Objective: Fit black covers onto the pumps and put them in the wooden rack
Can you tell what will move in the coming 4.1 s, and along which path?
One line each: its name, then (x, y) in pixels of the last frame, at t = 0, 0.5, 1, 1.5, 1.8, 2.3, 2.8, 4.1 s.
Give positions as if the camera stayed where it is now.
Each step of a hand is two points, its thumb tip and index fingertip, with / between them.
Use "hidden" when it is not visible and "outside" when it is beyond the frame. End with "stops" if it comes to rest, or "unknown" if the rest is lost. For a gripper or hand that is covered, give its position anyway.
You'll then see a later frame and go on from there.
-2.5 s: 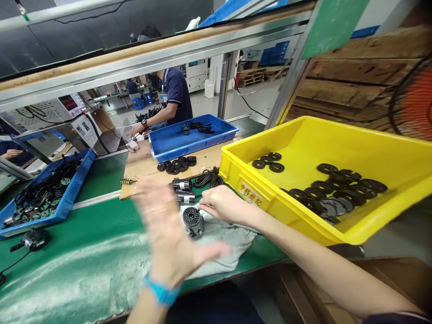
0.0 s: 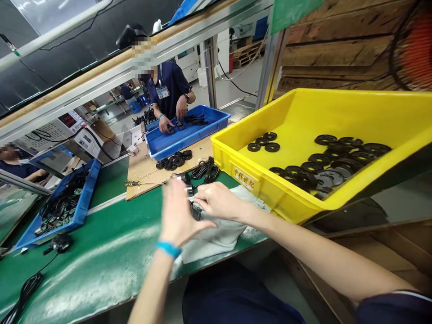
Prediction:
left hand: (215, 221)/(188, 182) (205, 219)/(191, 190) (199, 215)/(189, 198) (186, 202)/(190, 195) (189, 202)/(189, 195) (185, 200)/(187, 192) (188, 200)/(186, 191) (197, 215)/(188, 198)
right hand: (195, 200)/(201, 207) (198, 198)/(203, 203) (196, 208)/(192, 201) (188, 202)/(187, 202) (193, 202)/(191, 204) (188, 201)/(187, 202) stops

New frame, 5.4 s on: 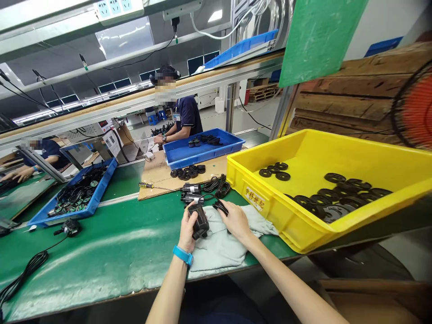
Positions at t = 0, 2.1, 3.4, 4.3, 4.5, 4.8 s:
black pump with cable: (71, 228) (111, 227) (177, 237) (213, 236) (214, 235) (215, 233)
left hand: (197, 212)/(194, 202) (103, 223)/(105, 229) (185, 235)/(175, 228) (224, 252)/(221, 223) (226, 251)/(220, 220) (223, 244)/(215, 221)

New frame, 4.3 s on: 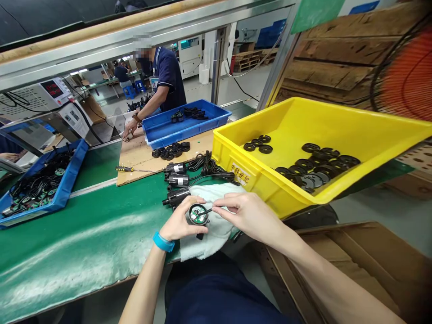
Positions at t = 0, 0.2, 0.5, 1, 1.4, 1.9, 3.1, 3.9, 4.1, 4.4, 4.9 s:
black pump with cable: (198, 217) (199, 215) (200, 213) (199, 215) (199, 214) (201, 217) (207, 216) (198, 211) stops
round black slotted cover: hidden hidden hidden hidden hidden hidden hidden hidden hidden (158, 154) (146, 160)
left hand: (209, 233)/(207, 203) (212, 231)/(205, 200) (209, 226)/(200, 202) (209, 229)/(201, 204) (208, 227)/(201, 203) (210, 232)/(204, 206) (214, 232)/(212, 204) (201, 222)/(195, 195) (176, 191)/(174, 179) (158, 159)/(159, 150) (153, 161)/(149, 155)
right hand: (215, 206)/(211, 209) (214, 202)/(213, 205) (214, 200)/(211, 202) (224, 207)/(220, 214) (215, 206)/(213, 211) (216, 208)/(223, 218) (220, 204)/(223, 208) (209, 197)/(216, 203) stops

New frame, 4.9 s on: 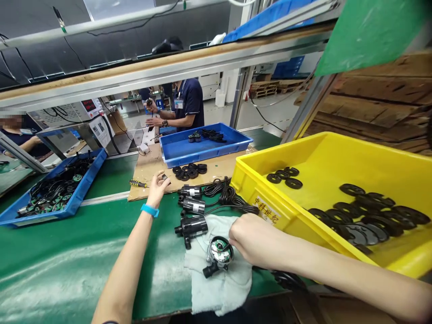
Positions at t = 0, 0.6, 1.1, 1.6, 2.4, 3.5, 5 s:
round black slotted cover: (162, 178) (156, 248) (220, 255) (223, 251) (220, 250) (225, 255) (227, 256)
left hand: (169, 180)/(165, 174) (161, 246)/(156, 234) (223, 264)/(215, 239) (235, 253)/(221, 231) (231, 250)/(223, 235) (225, 252)/(232, 234) (225, 238)/(230, 232)

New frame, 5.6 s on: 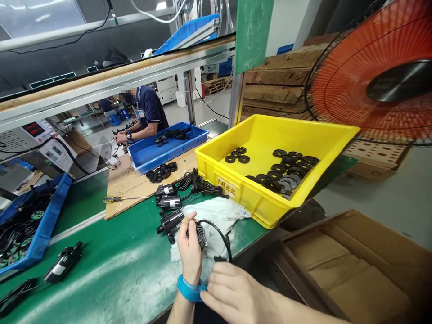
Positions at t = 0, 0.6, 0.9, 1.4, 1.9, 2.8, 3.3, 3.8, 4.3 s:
left hand: (192, 219)/(196, 213) (193, 221)/(195, 214) (196, 224)/(197, 215) (191, 222)/(191, 213) (190, 221)/(186, 214) (188, 225)/(195, 220) (195, 229)/(193, 221) (196, 228)/(194, 221) (187, 229)/(191, 224)
right hand: (218, 298)/(202, 295) (214, 270)/(212, 275) (208, 234)/(199, 221) (198, 228)/(193, 220) (199, 229)/(194, 219) (199, 228)/(191, 222) (199, 227)/(190, 223) (198, 223)/(190, 222) (198, 223)/(189, 223)

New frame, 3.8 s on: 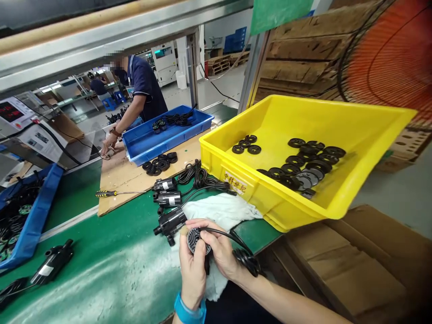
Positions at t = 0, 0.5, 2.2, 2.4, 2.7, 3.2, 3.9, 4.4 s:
black pump with cable: (198, 243) (200, 245) (196, 278) (182, 323) outside hidden hidden hidden
round black slotted cover: (198, 240) (199, 243) (184, 267) (161, 312) outside hidden hidden hidden
left hand: (199, 237)/(195, 225) (188, 236)/(192, 227) (209, 270)/(181, 253) (190, 323)/(174, 285) outside unknown

